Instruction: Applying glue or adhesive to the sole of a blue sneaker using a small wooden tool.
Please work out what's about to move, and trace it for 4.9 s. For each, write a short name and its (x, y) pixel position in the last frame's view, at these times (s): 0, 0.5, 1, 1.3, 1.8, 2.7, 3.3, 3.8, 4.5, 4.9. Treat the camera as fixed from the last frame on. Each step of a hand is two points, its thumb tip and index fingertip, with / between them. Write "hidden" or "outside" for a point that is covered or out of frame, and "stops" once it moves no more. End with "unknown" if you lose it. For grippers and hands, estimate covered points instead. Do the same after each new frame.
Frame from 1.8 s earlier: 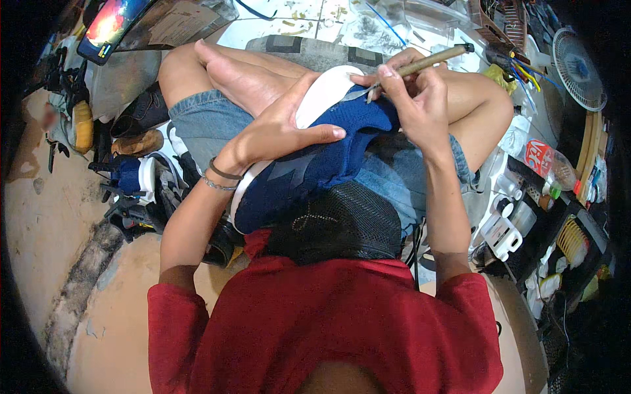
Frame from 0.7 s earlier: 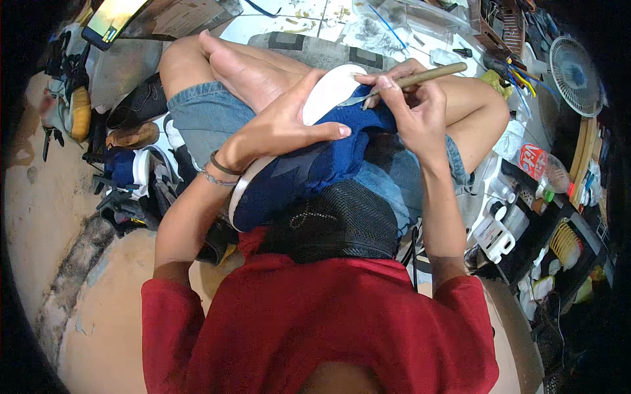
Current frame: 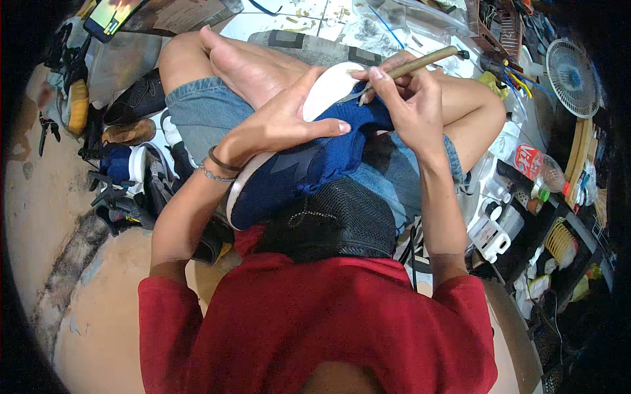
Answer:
blue sneaker with white sole: (308, 156) (309, 156) (311, 155) (311, 155) (312, 155) (313, 154) (308, 145) (279, 128) (300, 130) (300, 130)
small wooden-handled metal glue spatula: (398, 72) (405, 82) (408, 82) (406, 80) (406, 83) (408, 81) (421, 68) (426, 37) (391, 88) outside
right hand: (373, 72)/(373, 73) (384, 78)/(384, 82) (383, 78)/(380, 83) (381, 78)/(381, 82) (379, 79)/(377, 83) (382, 77)/(385, 82) (413, 58)/(407, 62) (404, 22)/(400, 26) (329, 75)/(342, 62) outside

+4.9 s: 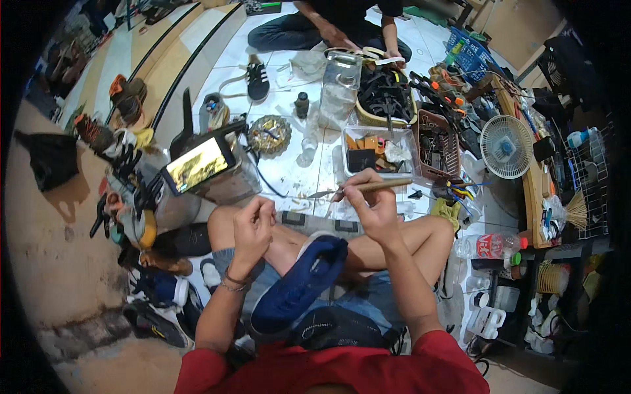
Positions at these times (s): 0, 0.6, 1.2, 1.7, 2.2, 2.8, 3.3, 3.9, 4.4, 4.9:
blue sneaker with white sole: (299, 286) (299, 286) (299, 286) (299, 286) (299, 286) (299, 286) (314, 290) (308, 294) stops
small wooden-handled metal glue spatula: (361, 188) (340, 128) (318, 146) (326, 137) (338, 124) (364, 150) (349, 213) (357, 224) (357, 230) (354, 229)
left hand: (272, 205)/(276, 213) (322, 188)/(319, 198) (323, 222)/(310, 218) (322, 214)/(315, 212) (323, 212)/(311, 210) (307, 212)/(304, 214) (324, 258)/(319, 240) (328, 270)/(319, 244) stops
right hand: (342, 190)/(340, 189) (332, 127)/(335, 131) (314, 153)/(318, 147) (317, 143)/(325, 140) (334, 120)/(333, 124) (364, 146)/(360, 150) (347, 207)/(340, 207) (339, 229)/(340, 229) (342, 238)/(341, 236) (340, 238)/(341, 235)

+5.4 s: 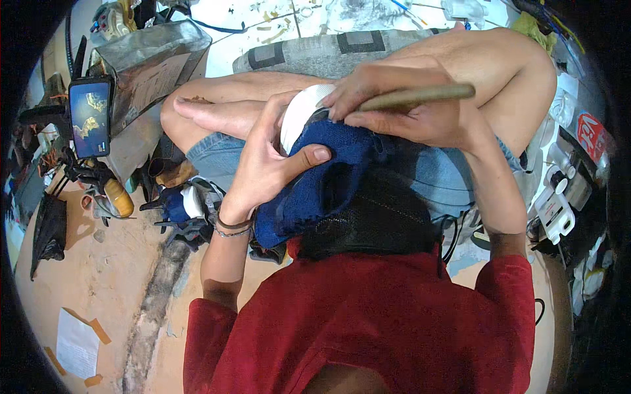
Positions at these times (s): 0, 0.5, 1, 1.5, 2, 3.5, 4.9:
blue sneaker with white sole: (315, 171) (315, 170) (315, 170) (319, 168) (308, 163) (303, 160) (303, 160)
small wooden-handled metal glue spatula: (385, 100) (382, 95) (380, 87) (412, 41) outside outside hidden
left hand: (331, 153)/(309, 95) (330, 153)/(309, 96) (329, 152)/(310, 98) (326, 144)/(308, 91) (304, 127)/(295, 86) (168, 70)/(197, 72) (192, 71)/(210, 80)
right hand: (352, 119)/(346, 110) (355, 114)/(351, 99) (349, 105)/(348, 95) (389, 35)/(389, 36) outside outside unknown

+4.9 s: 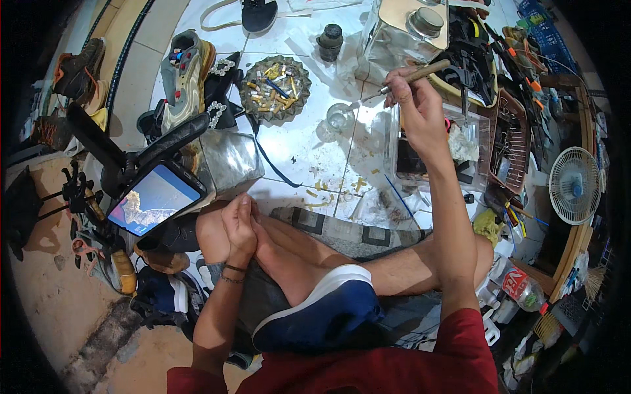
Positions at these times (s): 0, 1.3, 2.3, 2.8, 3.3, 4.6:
small wooden-handled metal glue spatula: (404, 80) (424, 79) (469, 210) (431, 255) (413, 285) (406, 284)
left hand: (245, 196)/(254, 212) (257, 187)/(261, 194) (323, 260)/(326, 243) (367, 315)/(361, 273) stops
right hand: (389, 83)/(382, 80) (409, 77)/(396, 74) (471, 209)/(458, 199) (419, 258)/(415, 246) (399, 291)/(395, 286) (392, 290)/(387, 284)

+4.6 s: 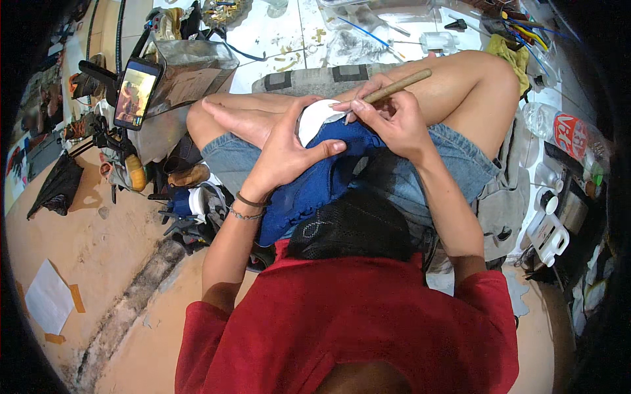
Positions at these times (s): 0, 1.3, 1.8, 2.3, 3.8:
small wooden-handled metal glue spatula: (377, 97) (381, 118) (378, 116) (378, 109) (379, 105)
right hand: (354, 103)/(352, 101) (360, 117)/(363, 118) (355, 118)/(359, 120) (357, 112)/(362, 113) (353, 109)/(359, 112)

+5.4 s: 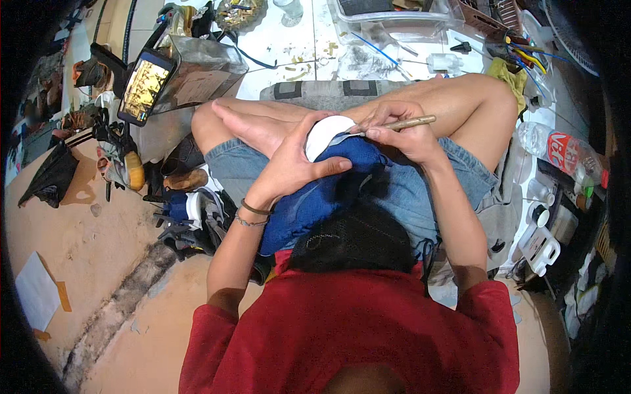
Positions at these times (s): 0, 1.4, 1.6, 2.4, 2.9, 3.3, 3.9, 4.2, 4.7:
blue sneaker with white sole: (317, 184) (314, 181) (312, 177) (301, 173) (301, 173) (301, 173) (301, 173) (301, 173) (298, 181)
small wooden-handled metal glue spatula: (386, 127) (409, 97) (413, 91) (318, 102) (382, 89) (382, 94) (398, 65) (360, 72) (366, 111)
left hand: (351, 168)/(337, 116) (332, 119)/(330, 111) (316, 112)/(320, 102) (275, 112)/(278, 99) (321, 88)/(319, 96) (311, 62)/(306, 74) (170, 111)/(196, 118) (182, 124)/(211, 137) (182, 175)/(201, 175)
right hand: (368, 132)/(369, 129) (396, 83)/(390, 88) (400, 73)/(395, 85) (281, 109)/(293, 104) (352, 93)/(352, 86) (349, 93)/(356, 94) (371, 59)/(378, 68) (333, 72)/(340, 76) (342, 93)/(341, 102)

